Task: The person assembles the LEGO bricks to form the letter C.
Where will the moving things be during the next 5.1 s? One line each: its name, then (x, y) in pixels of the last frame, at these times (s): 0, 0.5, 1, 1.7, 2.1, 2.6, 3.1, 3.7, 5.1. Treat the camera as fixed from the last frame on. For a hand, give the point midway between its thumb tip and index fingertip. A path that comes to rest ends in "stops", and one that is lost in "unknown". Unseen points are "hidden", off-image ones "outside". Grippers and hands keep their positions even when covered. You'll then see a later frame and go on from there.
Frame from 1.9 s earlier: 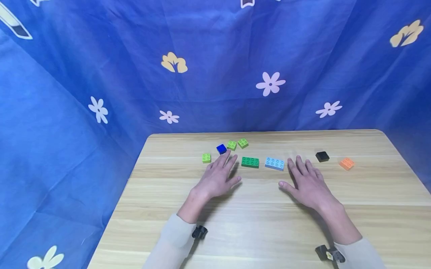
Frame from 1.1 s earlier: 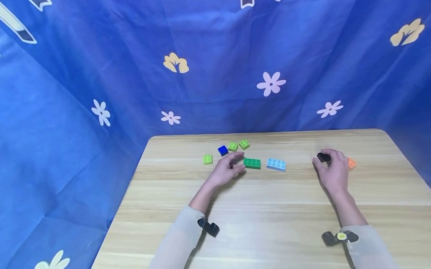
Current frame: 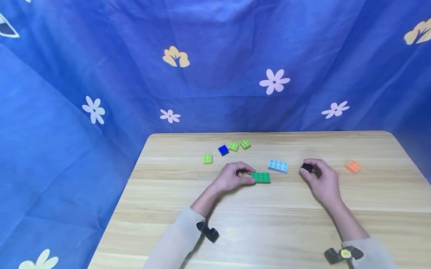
dark green long brick: (261, 178) (268, 183) stops
black square brick: (308, 167) (285, 181) (282, 183) stops
lime green square brick: (208, 159) (208, 159) (208, 159) (208, 159) (208, 158) (208, 157) (236, 168) (257, 177) (261, 181)
left hand: (244, 177) (251, 183) (254, 184) (249, 182) (209, 156) (197, 159) (225, 170) (249, 179) (252, 185)
right hand: (292, 167) (271, 182) (267, 185) stops

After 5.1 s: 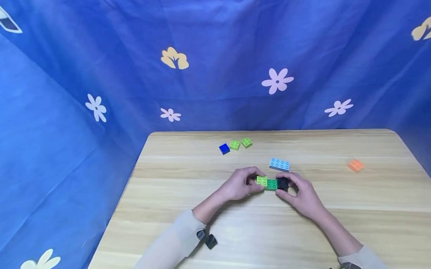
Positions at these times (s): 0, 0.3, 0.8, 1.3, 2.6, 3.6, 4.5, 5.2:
dark blue square brick: (224, 149) (224, 149) (224, 149) (225, 149) (262, 176) (264, 177) (266, 181) (266, 181)
left hand: (253, 184) (243, 172) (210, 148) (213, 152) (252, 177) (255, 178) (226, 143) (224, 144)

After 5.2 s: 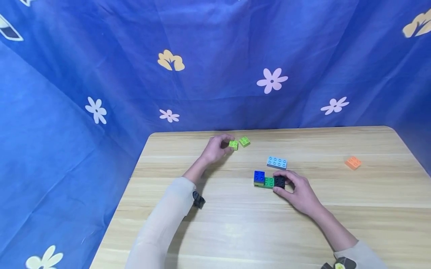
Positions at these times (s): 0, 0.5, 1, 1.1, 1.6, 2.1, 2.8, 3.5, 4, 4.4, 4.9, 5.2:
lime green square brick: (233, 145) (244, 155) (258, 170) (259, 172) (259, 173) stops
lime green square brick: (244, 141) (244, 141) (244, 141) (244, 141) (244, 141) (244, 141) (244, 141) (244, 141) (245, 141) (245, 143) (252, 152) (258, 164)
left hand: (222, 144) (233, 156) (248, 171) (249, 172) (251, 174) (252, 175) (252, 175) (231, 143) (232, 142) (233, 144) (240, 153) (247, 164)

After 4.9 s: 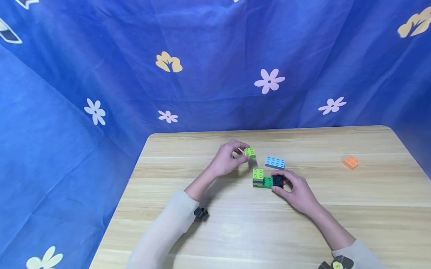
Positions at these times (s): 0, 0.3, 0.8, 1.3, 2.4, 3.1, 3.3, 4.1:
lime green square brick: (250, 152) (256, 164) (257, 171) (258, 172) (259, 173) (260, 173) (258, 172) (253, 166)
light blue long brick: (275, 163) (275, 163) (275, 163) (275, 163) (275, 163) (275, 162) (276, 162) (266, 161)
left hand: (238, 153) (245, 165) (247, 172) (249, 174) (250, 175) (251, 176) (249, 174) (245, 169)
right hand: (261, 182) (261, 181) (261, 182) (261, 182) (262, 182) (266, 165) (267, 163) (259, 167)

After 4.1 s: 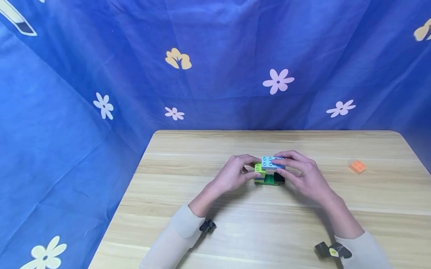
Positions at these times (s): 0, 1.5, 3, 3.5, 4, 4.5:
orange square brick: (358, 167) (358, 167) (334, 157) (290, 169) (286, 171) (286, 171)
right hand: (265, 167) (267, 166) (320, 159) (277, 172) (269, 173) (269, 172)

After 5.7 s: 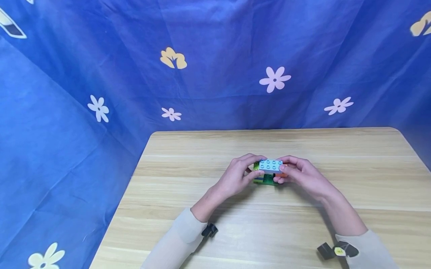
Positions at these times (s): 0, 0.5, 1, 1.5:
lime green square brick: hidden (257, 190) (256, 193) (259, 200)
dark blue square brick: hidden (257, 184) (256, 187) (259, 196)
lime green square brick: hidden (257, 178) (257, 181) (260, 191)
lime green square brick: (257, 167) (256, 168) (257, 173) (259, 183)
light blue long brick: (271, 166) (268, 164) (269, 167) (273, 177)
orange square brick: (284, 171) (279, 173) (280, 173) (287, 180)
left hand: (255, 166) (252, 162) (251, 166) (255, 177)
right hand: (266, 166) (265, 166) (263, 171) (267, 179)

